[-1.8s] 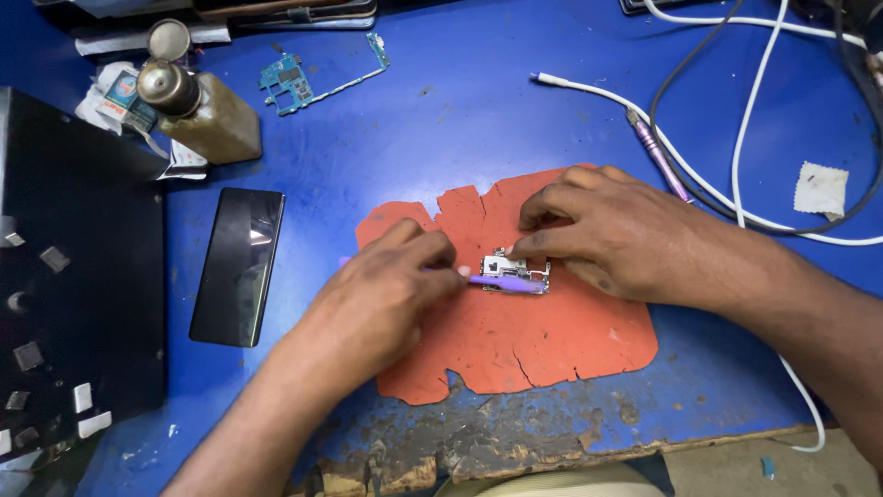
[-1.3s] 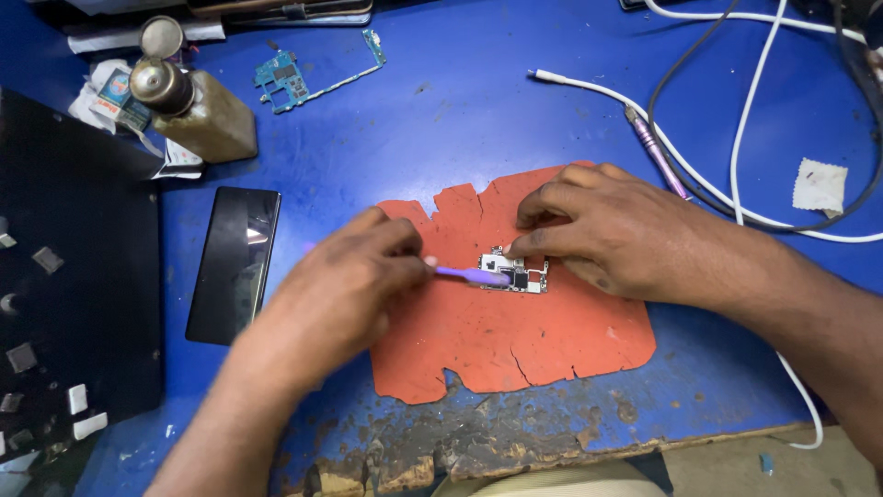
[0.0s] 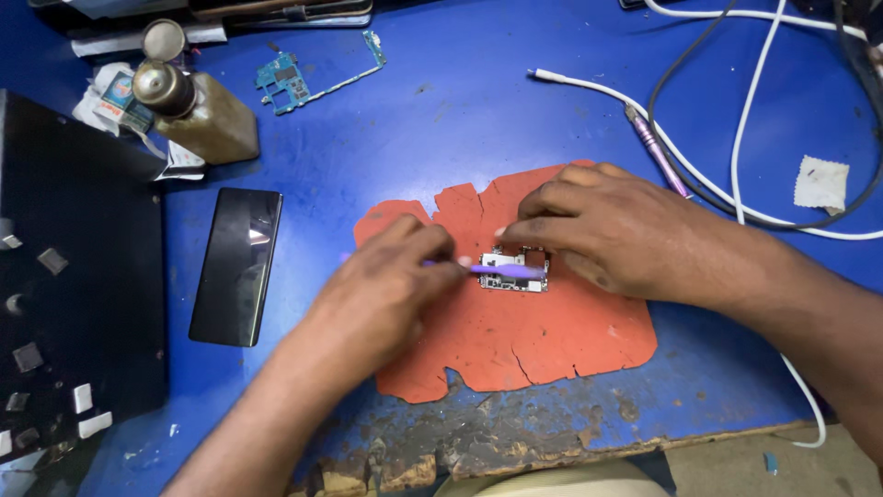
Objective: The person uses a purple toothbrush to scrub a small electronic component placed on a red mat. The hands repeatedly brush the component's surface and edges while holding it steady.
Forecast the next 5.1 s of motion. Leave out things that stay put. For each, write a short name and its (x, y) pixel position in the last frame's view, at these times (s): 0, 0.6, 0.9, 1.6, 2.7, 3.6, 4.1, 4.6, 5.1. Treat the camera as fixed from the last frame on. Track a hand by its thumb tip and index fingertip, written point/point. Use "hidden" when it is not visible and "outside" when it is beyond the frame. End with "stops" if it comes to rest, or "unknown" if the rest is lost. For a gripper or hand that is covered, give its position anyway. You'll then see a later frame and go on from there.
purple toothbrush: (477, 268) (479, 268) (470, 262) (484, 263) (461, 259) (464, 273) (448, 270) (480, 275) (472, 265)
left hand: (415, 295)/(456, 271) (425, 291)/(463, 267) (418, 292)/(457, 263) (432, 283)/(465, 263) (416, 279)/(453, 258) (405, 290)/(441, 275) (401, 293)/(434, 274) (431, 290)/(463, 273) (416, 289)/(459, 264)

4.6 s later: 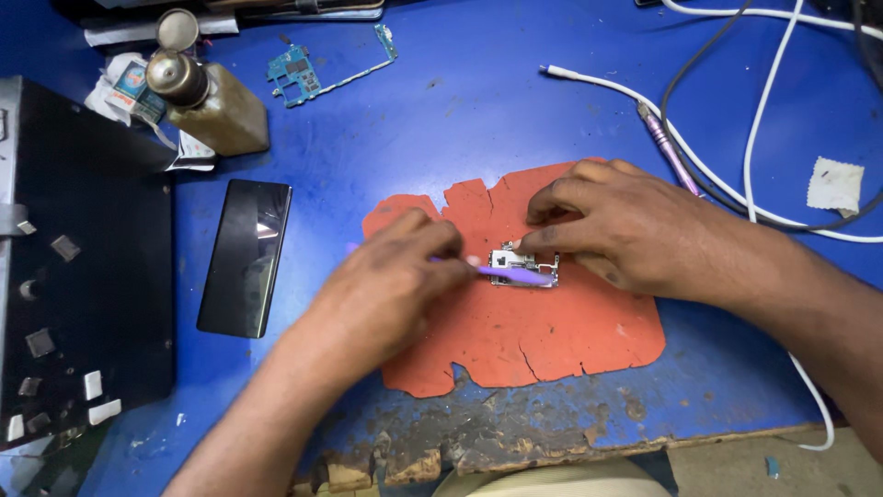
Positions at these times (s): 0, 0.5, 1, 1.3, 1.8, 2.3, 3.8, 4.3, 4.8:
purple toothbrush: (483, 271) (475, 260) (469, 268) (456, 268) (484, 267) (472, 262) (487, 274) (458, 254) (491, 265)
left hand: (434, 285)/(466, 268) (419, 284)/(462, 260) (426, 284)/(462, 260) (402, 291)/(437, 271) (438, 287)/(466, 266) (427, 283)/(463, 264) (424, 292)/(462, 274) (414, 280)/(452, 257) (427, 285)/(469, 264)

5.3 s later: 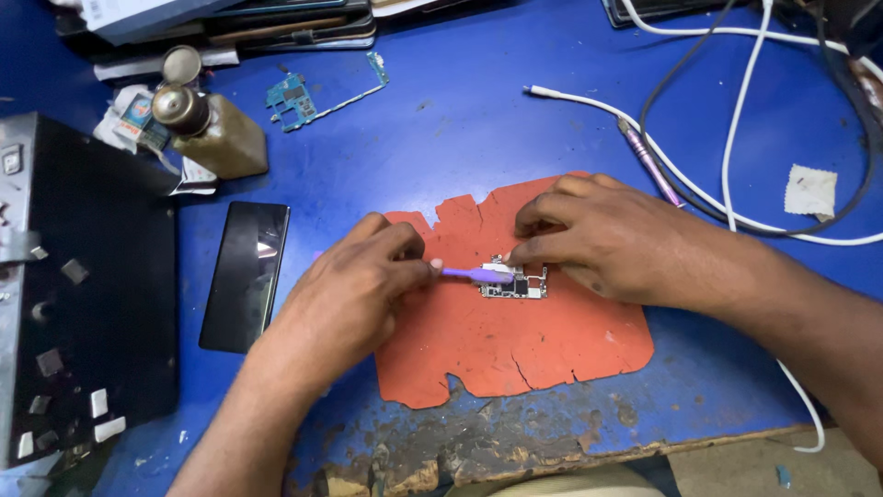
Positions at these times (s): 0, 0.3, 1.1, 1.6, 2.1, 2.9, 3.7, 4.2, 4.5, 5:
purple toothbrush: (447, 272) (451, 276) (482, 290) (465, 274) (484, 284) (445, 272) (483, 286) (450, 278) (448, 278) (487, 287)
left hand: (404, 295)/(433, 282) (414, 294)/(433, 286) (423, 306)/(464, 286) (414, 301)/(450, 281) (421, 307)/(468, 282) (417, 296)/(439, 275) (434, 297)/(461, 281) (414, 299)/(437, 285) (415, 295)/(434, 283) (425, 306)/(466, 284)

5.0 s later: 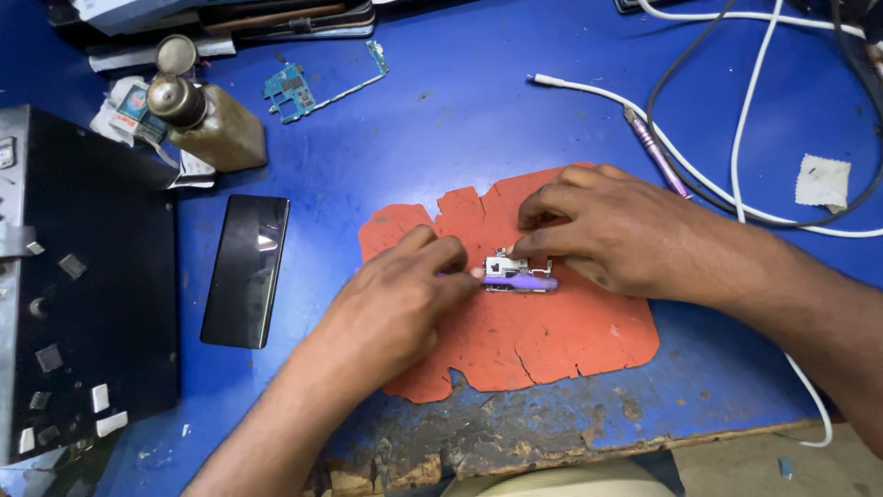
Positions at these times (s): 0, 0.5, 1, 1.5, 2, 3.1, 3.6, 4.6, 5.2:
purple toothbrush: (488, 280) (460, 264) (489, 284) (449, 273) (481, 281) (445, 270) (466, 280) (462, 268) (466, 279)
left hand: (425, 300)/(466, 278) (423, 287)/(453, 263) (438, 300)/(474, 281) (409, 292)/(434, 277) (446, 292)/(468, 275) (414, 288)/(440, 273) (409, 302)/(450, 279) (424, 296)/(449, 272) (415, 300)/(457, 277)

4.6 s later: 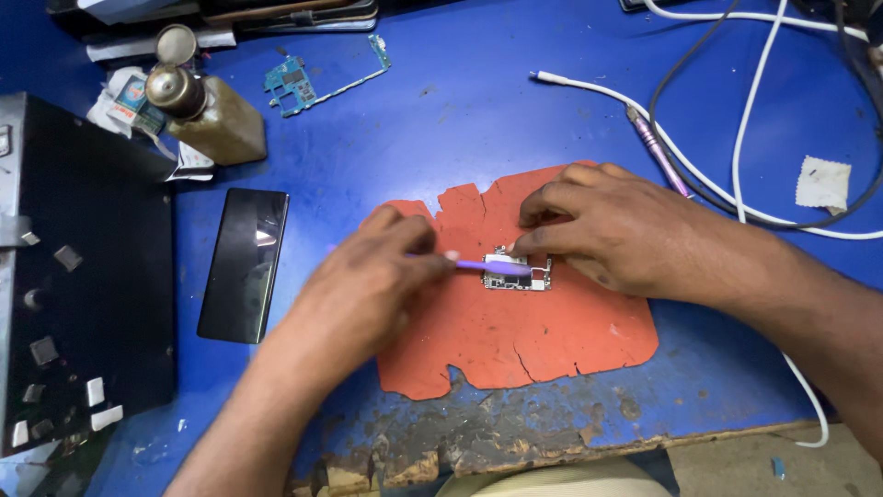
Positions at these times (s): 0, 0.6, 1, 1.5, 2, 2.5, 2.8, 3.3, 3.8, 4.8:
purple toothbrush: (462, 264) (466, 275) (445, 268) (489, 270) (460, 260) (462, 249) (480, 283) (560, 212) (554, 246) (543, 263)
small silver and black circuit board: (517, 273) (517, 272) (518, 273) (520, 271) (516, 274) (518, 273) (517, 274) (515, 275) (498, 270) (495, 269)
left hand: (423, 291)/(448, 267) (414, 295)/(457, 272) (403, 290)/(429, 275) (440, 288)/(474, 268) (398, 281)/(435, 260) (432, 271)/(447, 262) (493, 295)/(498, 281) (493, 305)/(493, 235) (476, 304)/(469, 254) (429, 276)/(472, 253)
right hand: (567, 261)/(511, 249) (573, 262)/(517, 248) (565, 265)/(514, 249) (563, 267)/(515, 250) (567, 267)/(518, 252) (538, 252)/(522, 236) (526, 306)/(506, 284) (593, 221)/(570, 187) (600, 258)/(575, 246) (629, 255)/(573, 248)

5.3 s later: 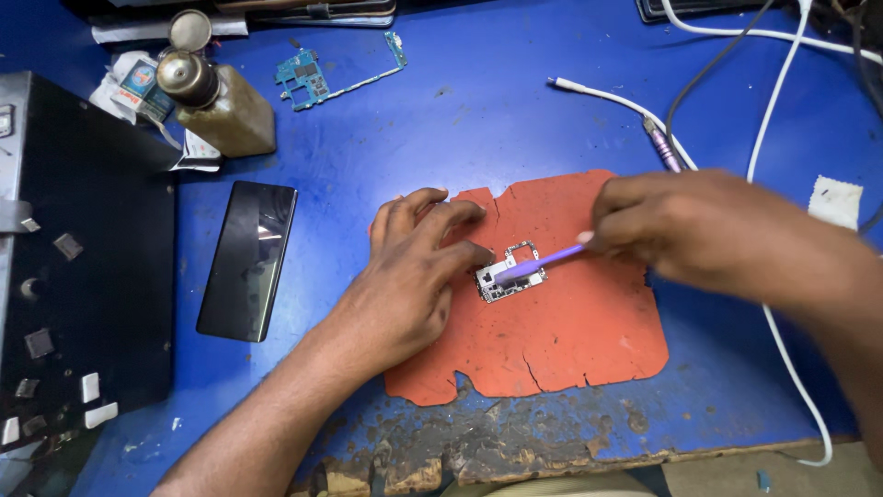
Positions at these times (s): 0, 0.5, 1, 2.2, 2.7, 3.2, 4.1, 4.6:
purple toothbrush: (573, 250) (571, 261) (555, 265) (555, 265) (577, 256) (564, 267) (559, 268) (557, 260)
right hand: (632, 263)/(589, 255) (629, 263)/(586, 261) (638, 269)/(575, 253) (648, 265)/(583, 256) (621, 262)/(578, 255) (640, 270)/(583, 260) (626, 273)/(568, 259) (629, 268)/(577, 250)

